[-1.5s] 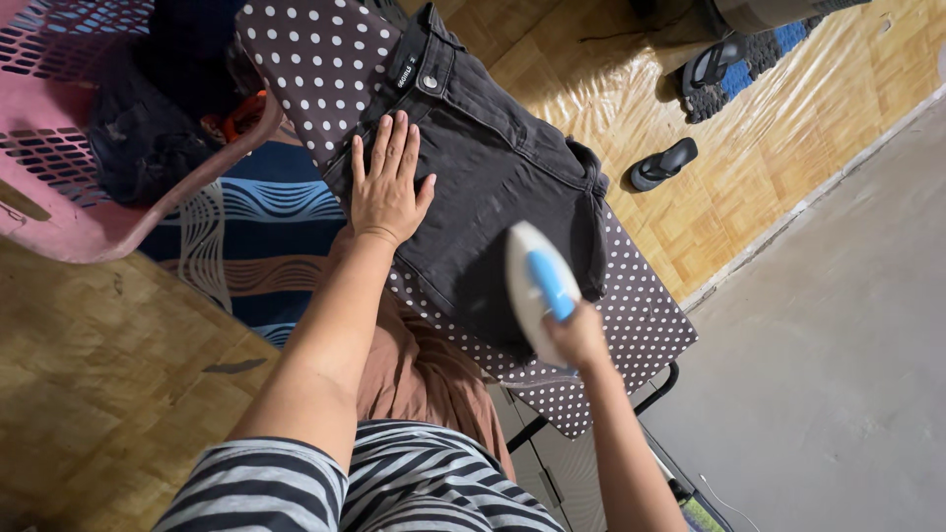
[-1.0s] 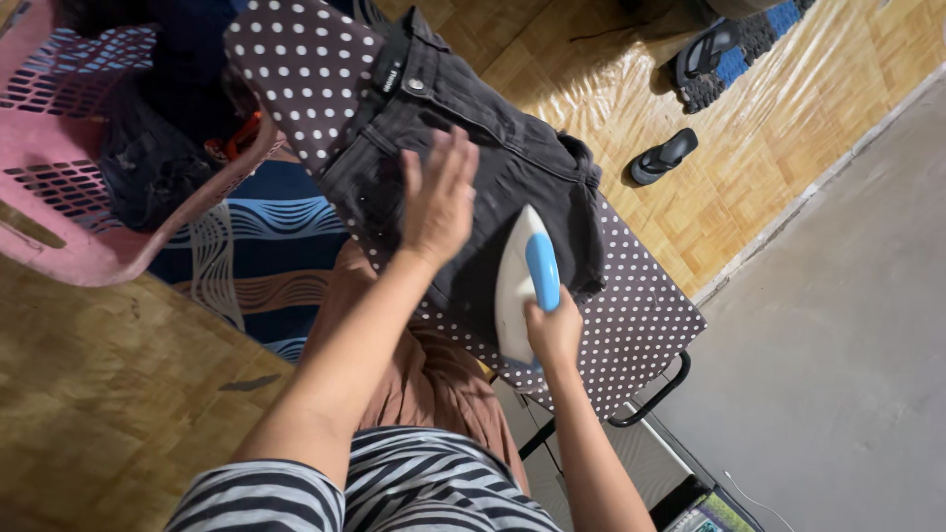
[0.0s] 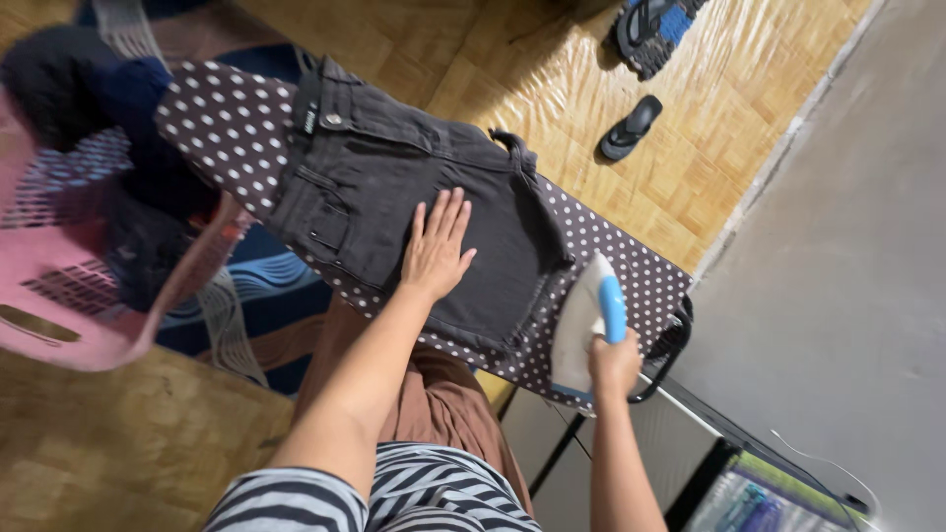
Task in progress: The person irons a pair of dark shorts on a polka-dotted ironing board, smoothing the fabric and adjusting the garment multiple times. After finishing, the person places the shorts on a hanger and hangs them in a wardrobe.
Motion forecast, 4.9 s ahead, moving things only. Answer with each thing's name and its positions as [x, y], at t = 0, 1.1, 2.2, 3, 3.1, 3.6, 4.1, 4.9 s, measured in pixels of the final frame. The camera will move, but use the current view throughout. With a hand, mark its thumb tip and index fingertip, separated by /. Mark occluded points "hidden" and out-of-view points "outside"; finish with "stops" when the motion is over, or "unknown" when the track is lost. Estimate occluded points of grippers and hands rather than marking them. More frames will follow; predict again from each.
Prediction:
dark denim shorts: [417, 207] [469, 231] [385, 333] [409, 288] [411, 291] [419, 298] [434, 258] [446, 243]
left hand: [471, 247]/[460, 195] [357, 157]/[371, 158] [256, 333]/[267, 338] [282, 252]/[281, 261] [291, 253]/[257, 244] [307, 275]/[312, 256] [307, 229]/[304, 206] [362, 278]/[379, 266]
right hand: [599, 334]/[620, 331] [589, 280]/[576, 270] [515, 405]/[535, 393] [495, 256]/[511, 253] [484, 255]/[506, 259] [475, 238]/[472, 226] [567, 208]/[573, 185] [519, 333]/[514, 330]

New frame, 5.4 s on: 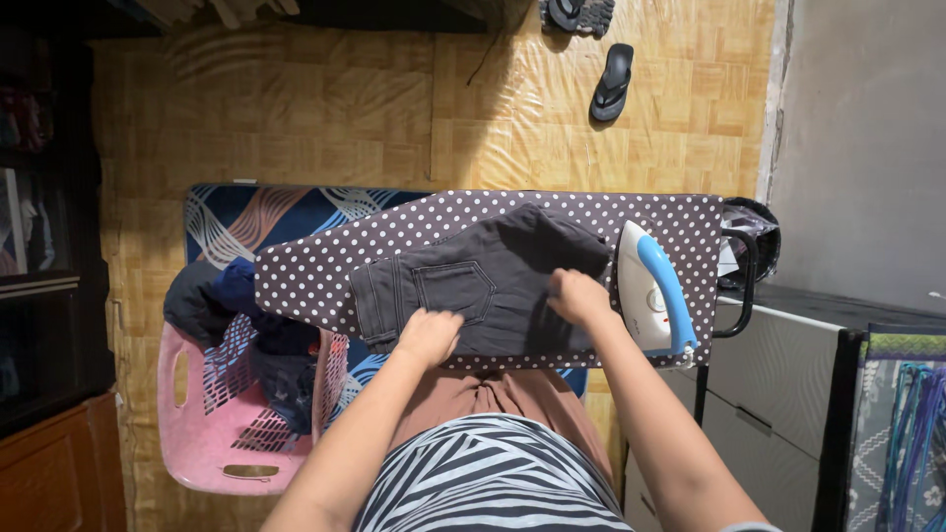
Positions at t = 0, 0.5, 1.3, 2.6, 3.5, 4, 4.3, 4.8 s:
white and blue iron: [653, 293] [653, 293] [653, 293] [506, 284] [550, 299] [514, 259] [555, 297] [503, 251]
dark denim shorts: [485, 288] [509, 286] [518, 283] [475, 294] stops
left hand: [455, 335]/[456, 326] [534, 234]/[555, 213] [524, 215]/[521, 202] [440, 341]/[422, 280] stops
right hand: [552, 304]/[558, 288] [574, 249]/[585, 221] [593, 226]/[600, 224] [490, 288]/[516, 281] [544, 309]/[559, 303] [507, 262]/[533, 258] [552, 302]/[573, 297] [495, 253]/[520, 250]

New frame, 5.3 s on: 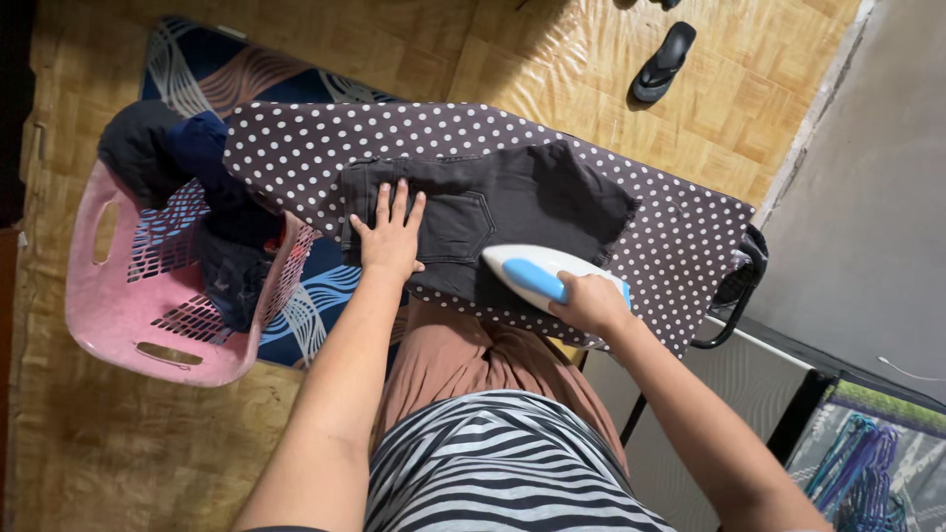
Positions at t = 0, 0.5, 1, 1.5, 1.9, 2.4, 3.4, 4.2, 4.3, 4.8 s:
white and blue iron: [554, 281] [509, 279] [541, 270] [562, 262] [540, 229] [587, 220] [660, 293] stops
left hand: [420, 271]/[422, 193] [420, 270]/[424, 194] [404, 268]/[415, 199] [402, 260]/[413, 198] [450, 234]/[440, 187] [499, 241]/[492, 190] [420, 206]/[423, 171] [430, 251]/[437, 242] [420, 271]/[427, 263] [422, 270]/[430, 260]
right hand: [554, 304]/[562, 290] [518, 304]/[516, 289] [545, 293]/[545, 279] [567, 282]/[573, 267] [547, 241]/[560, 226] [601, 235]/[621, 227] [564, 184]/[570, 143] [582, 298]/[576, 287] [555, 314]/[551, 306] [570, 310]/[566, 301]

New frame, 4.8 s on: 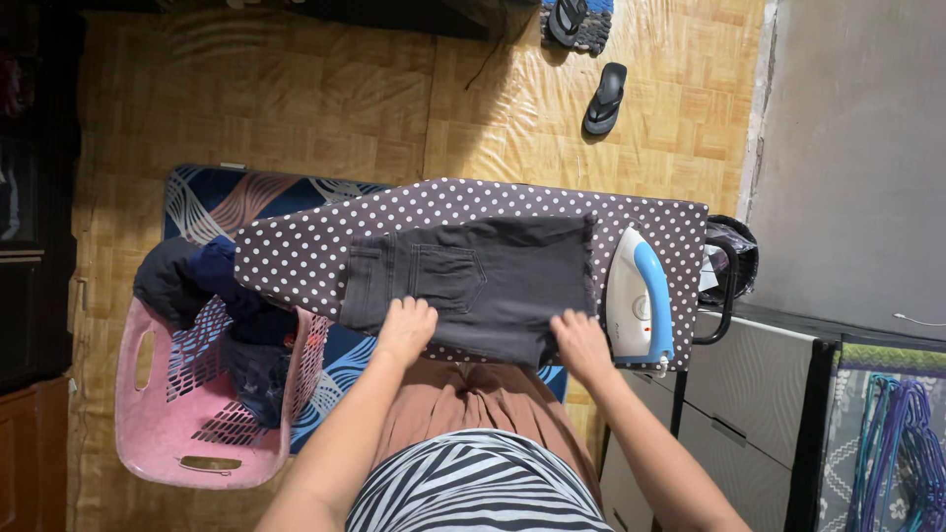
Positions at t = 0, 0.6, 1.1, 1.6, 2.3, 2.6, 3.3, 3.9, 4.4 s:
white and blue iron: [639, 300] [639, 300] [639, 300] [636, 296] [525, 296] [502, 251] [518, 265] [577, 237] [549, 258]
dark denim shorts: [473, 285] [484, 186] [481, 283] [471, 282] stops
left hand: [422, 329]/[427, 318] [411, 252]/[417, 228] [420, 346]/[421, 323] [476, 376]/[488, 345] [445, 297]/[455, 228] [439, 287]/[453, 229] [436, 291]/[452, 229] [444, 298]/[452, 227] [443, 296]/[453, 225]
right hand: [564, 334]/[558, 327] [636, 266]/[632, 250] [572, 355]/[562, 342] [640, 284]/[671, 277] [520, 295]/[539, 281] [501, 252]/[523, 245] [517, 268]/[541, 261] [579, 231]/[604, 223] [552, 268]/[566, 254]

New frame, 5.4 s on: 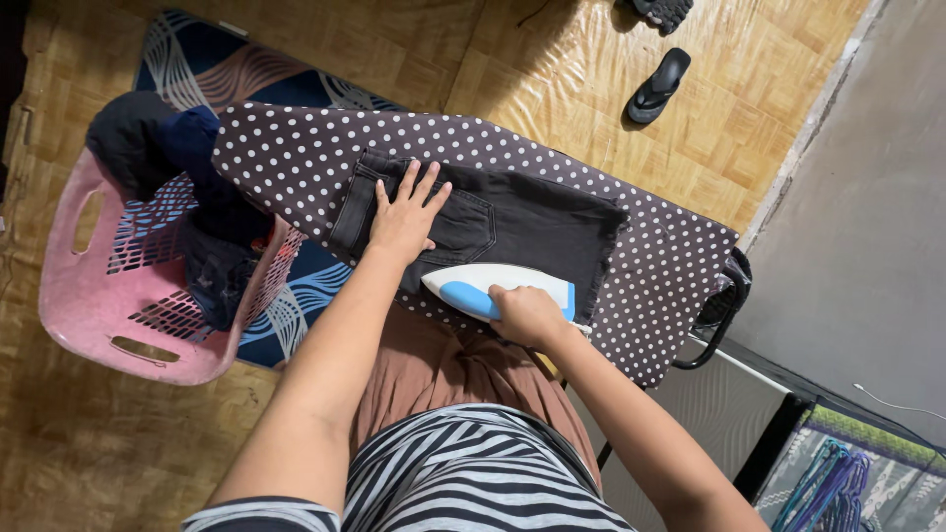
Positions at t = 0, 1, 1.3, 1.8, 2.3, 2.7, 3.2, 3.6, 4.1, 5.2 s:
white and blue iron: [500, 294] [495, 248] [520, 248] [558, 250] [572, 282] [594, 253] [646, 301] [645, 316] stops
dark denim shorts: [480, 236] [480, 236] [480, 236] [480, 236] [480, 236] [480, 236] [480, 236] [486, 254] [680, 169] [532, 243]
left hand: [430, 248]/[450, 185] [408, 219]/[406, 222] [417, 210]/[408, 210] [516, 230]/[530, 197] [525, 238]/[530, 197] [524, 237]/[529, 195] [526, 224]/[533, 183] [538, 211]/[536, 189] [639, 75]/[642, 69] [424, 267]/[433, 262]
right hand: [500, 319]/[501, 303] [476, 262]/[499, 255] [505, 257]/[531, 252] [560, 240]/[579, 252] [574, 274]/[593, 285] [604, 246]/[623, 259] [653, 299]/[686, 307] [524, 318]/[535, 338] [738, 268]/[762, 258] [564, 349]/[565, 333]

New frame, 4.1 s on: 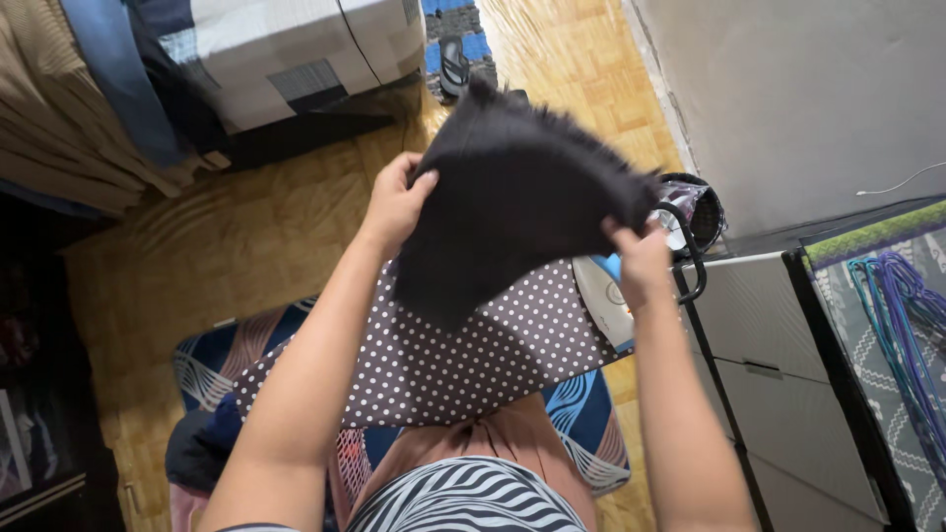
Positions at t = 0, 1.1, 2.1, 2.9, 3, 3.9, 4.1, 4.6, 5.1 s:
white and blue iron: [606, 300] [606, 300] [487, 287] [512, 373] [517, 372] [530, 329] [530, 352] [501, 361] [510, 369]
dark denim shorts: [510, 199] [494, 306] stops
left hand: [435, 176]/[436, 170] [430, 385]/[434, 376] [443, 391]/[453, 360] [469, 310]/[470, 295] [483, 304]/[483, 283] [494, 330]/[492, 290] [495, 329]/[493, 289] [424, 295]/[426, 287] [430, 295]/[424, 290]
right hand: [607, 221]/[619, 200] [579, 362]/[569, 350] [485, 288]/[492, 279] [502, 391]/[512, 379] [508, 382]/[529, 372] [533, 327]/[554, 323] [532, 354]/[553, 351] [501, 373]/[517, 357] [511, 389]/[516, 373]

